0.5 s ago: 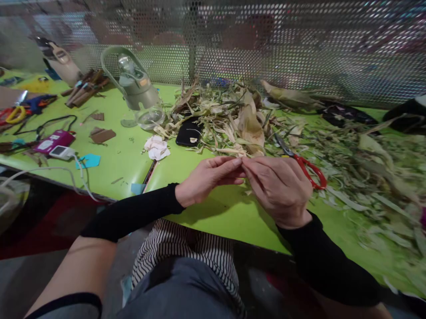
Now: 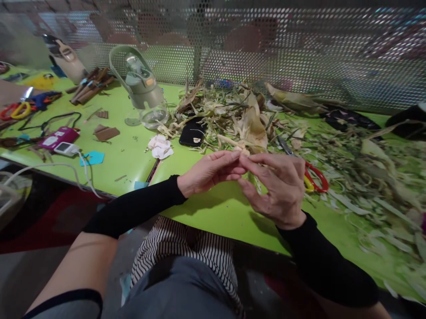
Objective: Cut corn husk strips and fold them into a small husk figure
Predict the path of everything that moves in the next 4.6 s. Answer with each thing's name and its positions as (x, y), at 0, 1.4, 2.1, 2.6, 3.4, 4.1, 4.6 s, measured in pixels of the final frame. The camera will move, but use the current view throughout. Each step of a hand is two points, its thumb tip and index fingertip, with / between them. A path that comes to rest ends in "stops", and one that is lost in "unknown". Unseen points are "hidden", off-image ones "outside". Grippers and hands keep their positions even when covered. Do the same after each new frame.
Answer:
folded corn husk figure: (244, 155) (261, 189) (261, 190) (260, 194) (249, 165) (251, 153) (257, 163)
left hand: (244, 152)/(242, 159) (259, 204)/(247, 199) (261, 204)/(243, 197) (266, 205)/(240, 199) (249, 167)/(234, 172) (240, 156)/(233, 162) (241, 162)/(238, 166)
right hand: (240, 174)/(239, 153) (250, 174)/(243, 175) (250, 177)/(249, 184) (251, 184)/(246, 191) (248, 164)/(243, 163) (291, 169)/(294, 172) (268, 175)/(273, 179)

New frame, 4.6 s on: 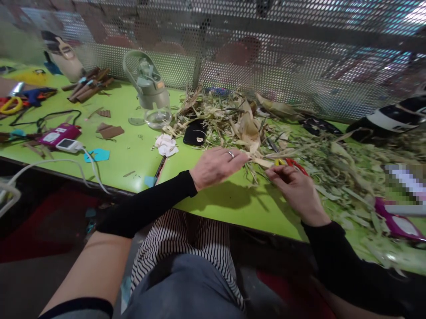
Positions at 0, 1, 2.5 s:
folded corn husk figure: (256, 159) (249, 150) (245, 140)
left hand: (243, 158)/(239, 162) (242, 149)/(235, 155) (232, 138)/(223, 145)
right hand: (264, 170)/(266, 174) (258, 174)/(260, 178) (277, 149)/(278, 152)

